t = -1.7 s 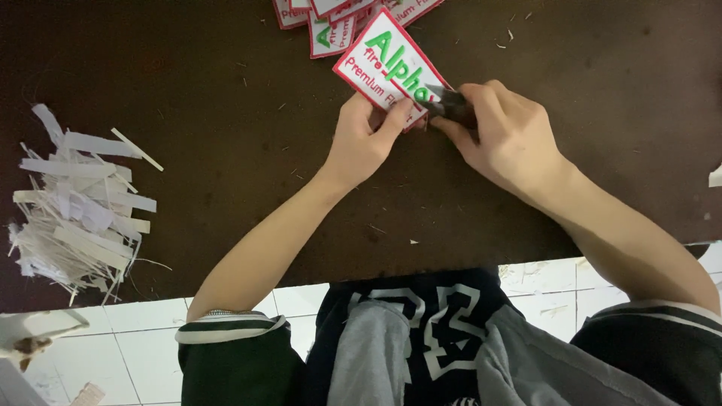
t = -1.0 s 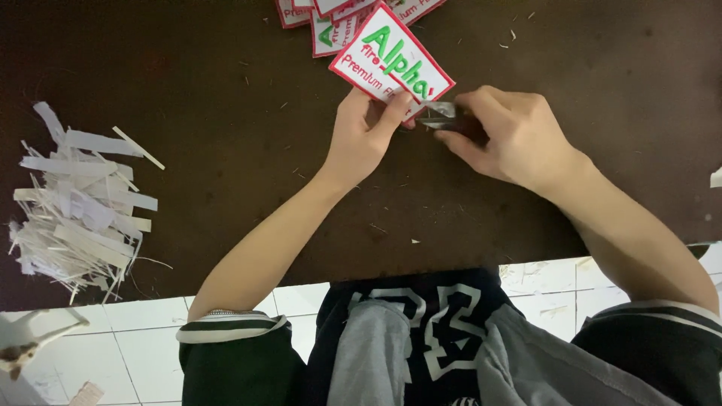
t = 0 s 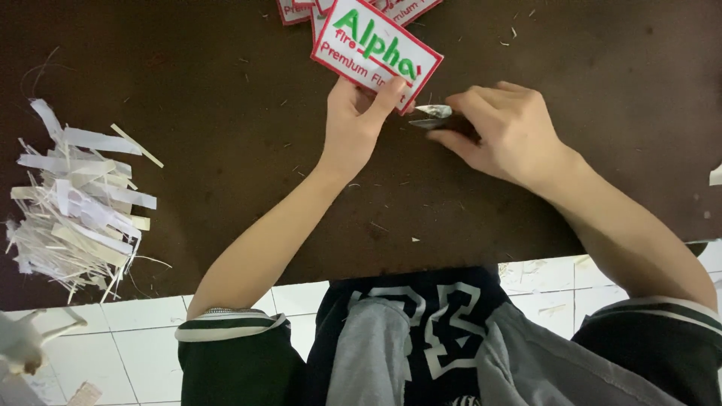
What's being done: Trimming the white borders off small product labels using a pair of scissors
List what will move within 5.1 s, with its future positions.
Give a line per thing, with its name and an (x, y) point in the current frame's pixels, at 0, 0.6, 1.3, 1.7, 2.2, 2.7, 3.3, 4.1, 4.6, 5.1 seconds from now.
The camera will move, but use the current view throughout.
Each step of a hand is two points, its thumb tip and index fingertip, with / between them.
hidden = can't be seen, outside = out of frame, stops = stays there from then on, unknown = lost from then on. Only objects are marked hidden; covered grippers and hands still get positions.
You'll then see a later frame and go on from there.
red-bordered Alpha label: (377, 52) (382, 54) (393, 58) (394, 64) (390, 60) (388, 64) (389, 68) stops
small dark thread snips: (443, 117) (441, 118) (455, 102) (452, 102) (449, 106) (458, 100) (453, 103) stops
left hand: (401, 82)/(399, 77) (404, 85)/(405, 84) (401, 88)/(406, 103) (411, 108)/(411, 115) (405, 99)/(407, 105) (406, 102)/(407, 115) (418, 110)/(412, 106) (411, 105)/(410, 108) (418, 106)/(414, 110) (423, 103)/(420, 99)
right hand: (431, 131)/(453, 108) (429, 122)/(454, 118) (441, 110)/(482, 114) (446, 115)/(463, 101) (447, 120)/(463, 104) (456, 115)/(470, 99) (453, 117)/(469, 106) (447, 116)/(460, 108) (447, 113)/(463, 103) (443, 113)/(464, 101)

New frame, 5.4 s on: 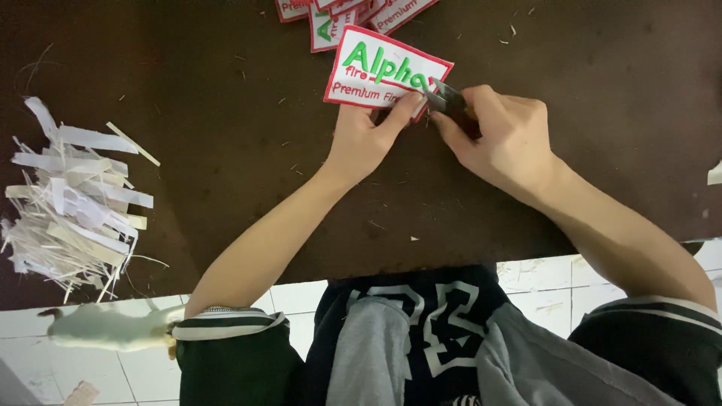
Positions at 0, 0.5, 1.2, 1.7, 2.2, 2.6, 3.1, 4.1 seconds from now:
red-bordered Alpha label: (387, 73) (387, 74) (392, 78) (391, 78) (391, 79) (393, 78) (390, 75) (418, 83)
small dark thread snips: (450, 99) (452, 96) (480, 88) (452, 94) (455, 94) (452, 97) (454, 93) (486, 95)
left hand: (422, 102)/(418, 93) (422, 110)/(416, 86) (422, 106)/(426, 103) (413, 102)/(420, 91) (417, 105)/(415, 99) (416, 108)/(411, 95) (416, 104)/(413, 96) (400, 94)/(401, 119)
right hand: (444, 113)/(464, 100) (445, 108)/(468, 101) (442, 109)/(475, 83) (442, 113)/(463, 90) (444, 113)/(465, 91) (443, 110)/(458, 99) (442, 111)/(464, 88) (453, 95)/(482, 110)

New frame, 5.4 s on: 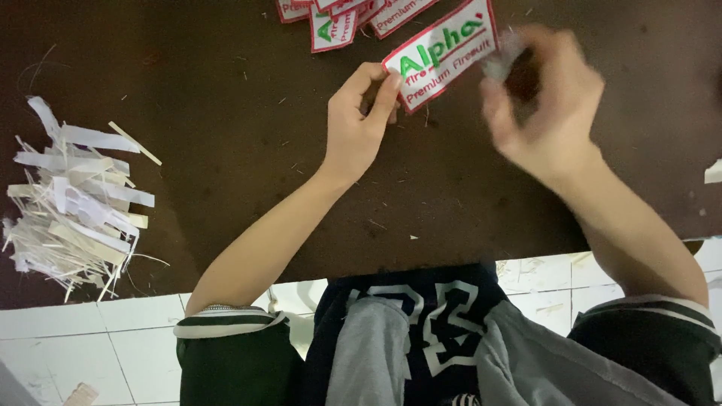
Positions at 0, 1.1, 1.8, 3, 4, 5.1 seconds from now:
small dark thread snips: (507, 60) (445, 104) (443, 104) (440, 104) (446, 95) (445, 100)
left hand: (396, 79)/(398, 94) (407, 88)/(405, 80) (402, 82)/(402, 82) (407, 87)/(409, 82) (411, 91)/(412, 88) (409, 93)/(412, 93)
right hand: (487, 77)/(511, 48) (438, 115)/(459, 106) (438, 117)/(455, 107) (438, 113)/(462, 120) (432, 106)/(461, 98) (435, 109)/(461, 99)

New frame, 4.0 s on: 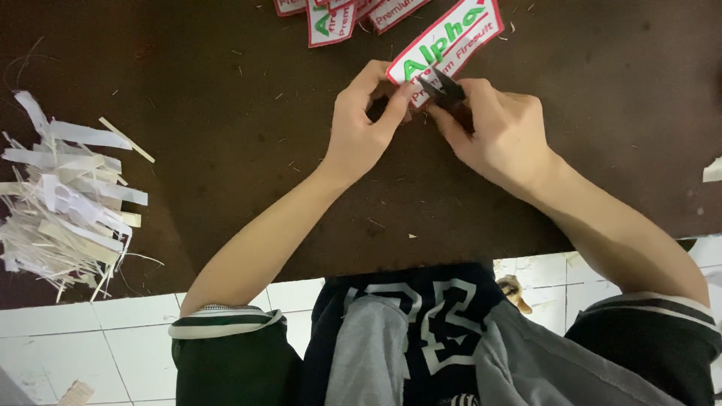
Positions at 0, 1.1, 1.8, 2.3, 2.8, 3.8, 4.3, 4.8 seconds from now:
red-bordered Alpha label: (444, 48) (445, 60) (436, 64) (440, 65) (439, 63) (506, 1) hidden hidden
small dark thread snips: (447, 92) (446, 97) (443, 101) (441, 103) (506, 41) (587, 16) hidden hidden
left hand: (412, 88)/(413, 85) (410, 90)/(413, 90) (412, 92)/(417, 93) (414, 94)/(416, 97) (406, 90)/(411, 92) (383, 79)/(413, 82) (382, 47)/(378, 17) outside
right hand: (433, 104)/(462, 96) (436, 107)/(462, 96) (436, 109)/(456, 104) (436, 110)/(463, 116) (493, 64)/(502, 32) outside/(575, 7) unknown

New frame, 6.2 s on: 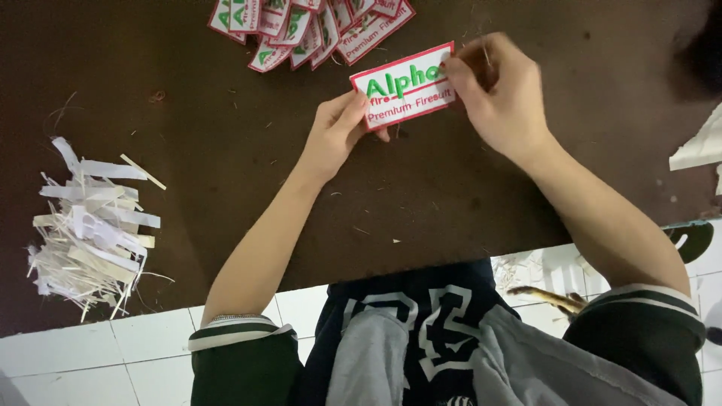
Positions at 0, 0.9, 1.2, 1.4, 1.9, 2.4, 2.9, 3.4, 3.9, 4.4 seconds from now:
red-bordered Alpha label: (406, 87) (422, 83) (421, 87) (420, 82) (420, 82) (421, 85) (415, 97) stops
small dark thread snips: (486, 62) (419, 96) (420, 100) (417, 95) (413, 101) (418, 100) (418, 102) (419, 98) (413, 108) (413, 110)
left hand: (366, 97)/(387, 120) (380, 107)/(389, 99) (379, 104)/(388, 105) (376, 100)/(382, 104) (373, 99)/(384, 102) (380, 105)/(384, 101) (375, 99)/(379, 101) (375, 100)/(382, 97) (373, 98)/(382, 104) (373, 99)/(380, 105)
right hand: (451, 61)/(459, 69) (415, 105)/(441, 99) (419, 106)/(442, 111) (421, 108)/(437, 103) (410, 112)/(444, 114) (418, 104)/(448, 113) (414, 108)/(442, 104) (421, 104)/(449, 113) (410, 121)/(439, 110) (415, 115)/(442, 118)

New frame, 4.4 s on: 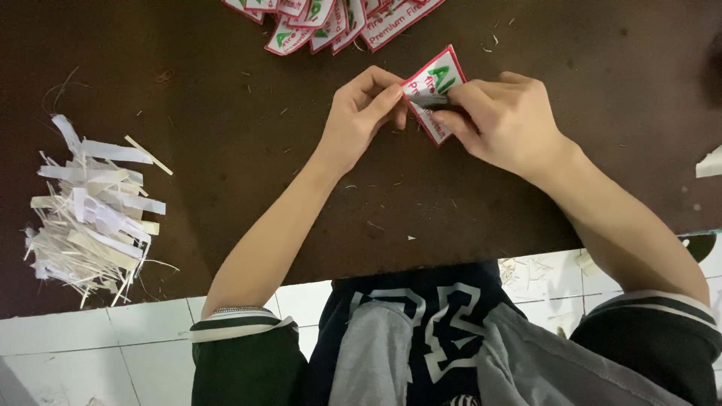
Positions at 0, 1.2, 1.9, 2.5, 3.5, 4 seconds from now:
small dark thread snips: (438, 103) (446, 88) (445, 89) (443, 91) stops
right hand: (439, 108)/(467, 112) (442, 100)/(470, 96) (442, 95)/(472, 100) (440, 102)/(470, 98) (438, 98)/(476, 110) (438, 113)/(460, 92)

